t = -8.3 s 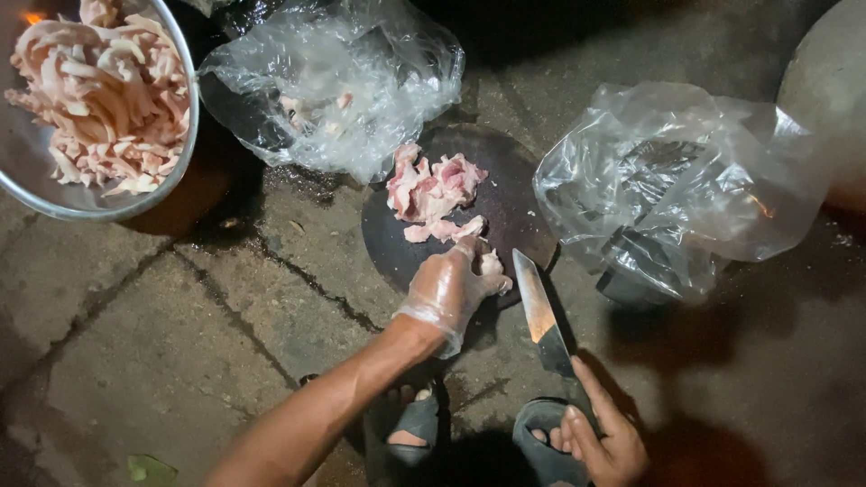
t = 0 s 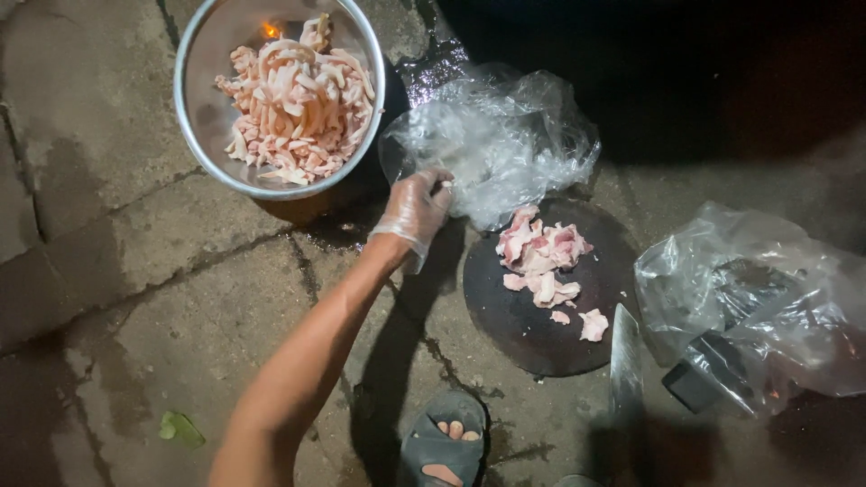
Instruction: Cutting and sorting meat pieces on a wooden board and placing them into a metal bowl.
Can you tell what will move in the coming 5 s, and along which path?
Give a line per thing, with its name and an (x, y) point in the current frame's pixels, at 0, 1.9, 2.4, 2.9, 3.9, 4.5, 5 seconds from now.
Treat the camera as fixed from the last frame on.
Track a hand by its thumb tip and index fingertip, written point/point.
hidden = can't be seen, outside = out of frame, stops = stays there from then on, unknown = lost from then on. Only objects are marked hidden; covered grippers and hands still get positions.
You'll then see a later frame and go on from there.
kitchen knife: hidden hidden hidden (620, 393) (626, 411) (633, 412) (624, 395)
small yellowish fat strip: hidden hidden hidden (575, 286) (616, 290) stops
left hand: (450, 196)/(452, 182) (455, 178)/(444, 168) (476, 261)/(486, 228) (550, 297)/(571, 277) (579, 364)/(597, 350) (595, 326)/(602, 323) (573, 385)/(582, 370)

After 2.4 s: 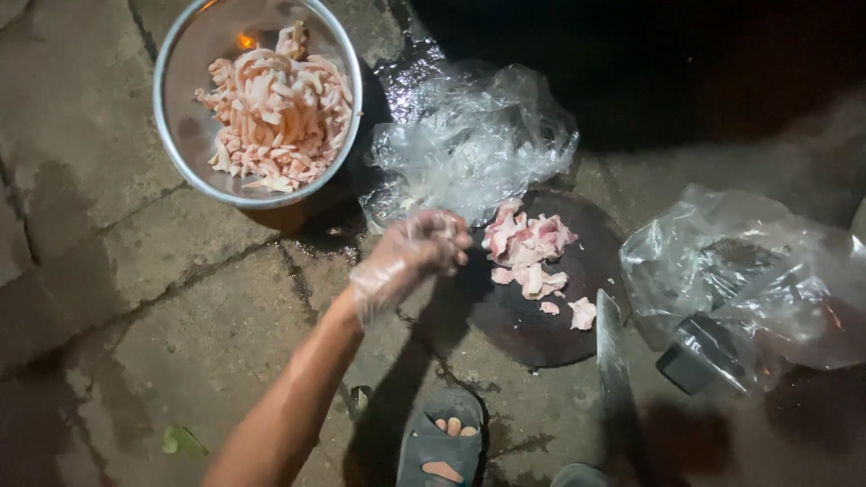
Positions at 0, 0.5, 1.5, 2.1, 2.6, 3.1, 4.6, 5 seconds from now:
kitchen knife: hidden (611, 378) (616, 395) (623, 395) (611, 379) (633, 410) (594, 380) (596, 388)
small yellowish fat strip: hidden (551, 273) (585, 268) stops
left hand: (453, 255)/(462, 222) (526, 286)/(547, 265) (564, 351)/(581, 337) (577, 313)/(585, 309) (559, 372)/(567, 357) (578, 308)/(580, 301) (588, 305)/(592, 290) (595, 302)/(593, 286)

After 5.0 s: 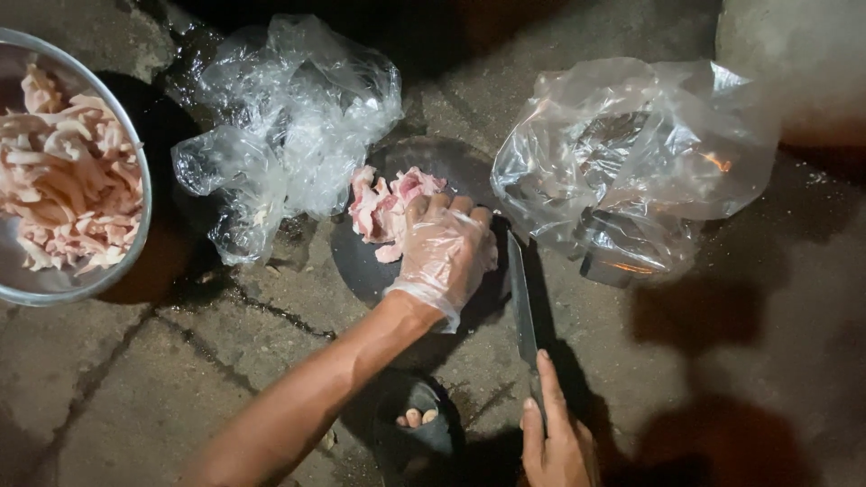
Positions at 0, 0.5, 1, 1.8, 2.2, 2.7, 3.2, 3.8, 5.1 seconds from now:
kitchen knife: (525, 325) (504, 316) (505, 306) (495, 302) (497, 350) (535, 331) (510, 329) (448, 305) (454, 294)
pale pink meat piece: hidden (493, 235) (484, 229) hidden hidden (505, 246) (502, 248) (370, 216) (164, 222)
left hand: (485, 243)/(477, 227) (477, 252)/(481, 231) (480, 249)/(476, 237) (469, 240)/(462, 235) (456, 250)/(463, 232) (469, 244)/(479, 218) (487, 248)/(489, 223) (367, 230)/(362, 212) (160, 228)/(158, 210)
right hand: (530, 414)/(545, 357) (508, 405)/(516, 351) (508, 395)/(519, 336) (501, 380)/(514, 325) (515, 444)/(526, 384) (536, 412)/(556, 359) (514, 402)/(529, 347) (479, 398)/(477, 346) (484, 381)/(486, 323)

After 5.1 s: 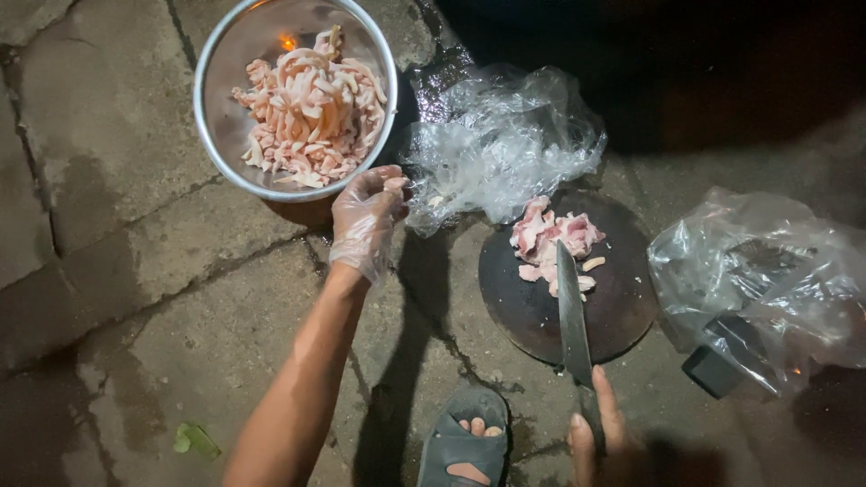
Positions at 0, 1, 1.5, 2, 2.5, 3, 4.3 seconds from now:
kitchen knife: (575, 338) (646, 359) (636, 363) (623, 361) (623, 366) (591, 347) (595, 354)
pale pink meat piece: (395, 183) (447, 163) stops
ragged fatty meat piece: (558, 277) (567, 272) (573, 269) hidden hidden hidden hidden
left hand: (400, 186)/(398, 172) (583, 283)/(586, 272) (565, 267)/(578, 251) (587, 266)/(580, 269) (599, 252)/(590, 261) (564, 271)/(584, 249) (572, 277)/(575, 275)
right hand: (580, 426)/(597, 376) (626, 435)/(663, 391) (620, 441)/(651, 397) (612, 438)/(641, 392) (611, 441)/(638, 399) (591, 418)/(602, 370) (605, 444)/(611, 389)

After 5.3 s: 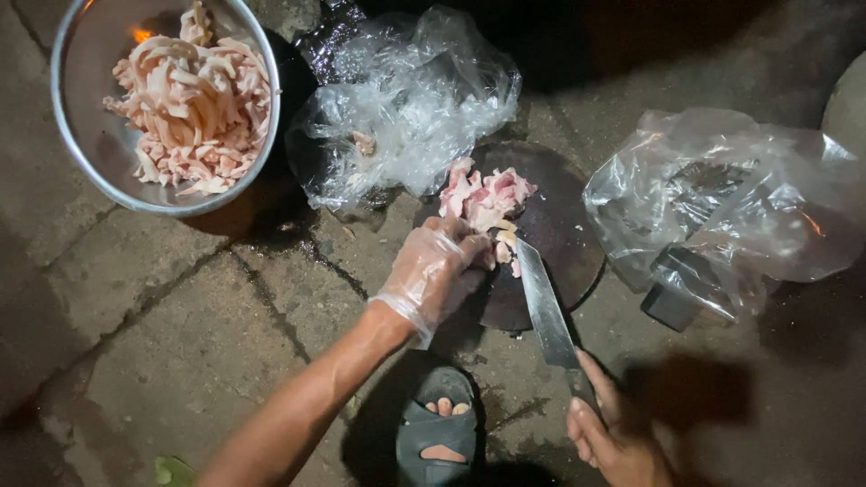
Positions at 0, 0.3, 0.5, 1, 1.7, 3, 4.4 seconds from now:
kitchen knife: (551, 325) (572, 314) (568, 320) (579, 325) (596, 316) (548, 310) (536, 324)
small yellowish fat strip: (506, 239) (522, 234) (522, 234) (522, 234) (538, 252) hidden hidden
ragged fatty meat piece: hidden hidden hidden hidden hidden (469, 252) (475, 232)
left hand: (471, 274)/(488, 243) (485, 269)/(492, 240) (486, 263)/(493, 237) (482, 248)/(491, 228) (516, 252)/(517, 256) (293, 172)/(256, 163) (468, 250)/(460, 238)
right hand: (575, 411)/(577, 356) (585, 393)/(595, 339) (594, 390)/(606, 340) (600, 398)/(609, 352) (628, 356)/(615, 407) (578, 379)/(571, 326) (580, 404)/(571, 356)

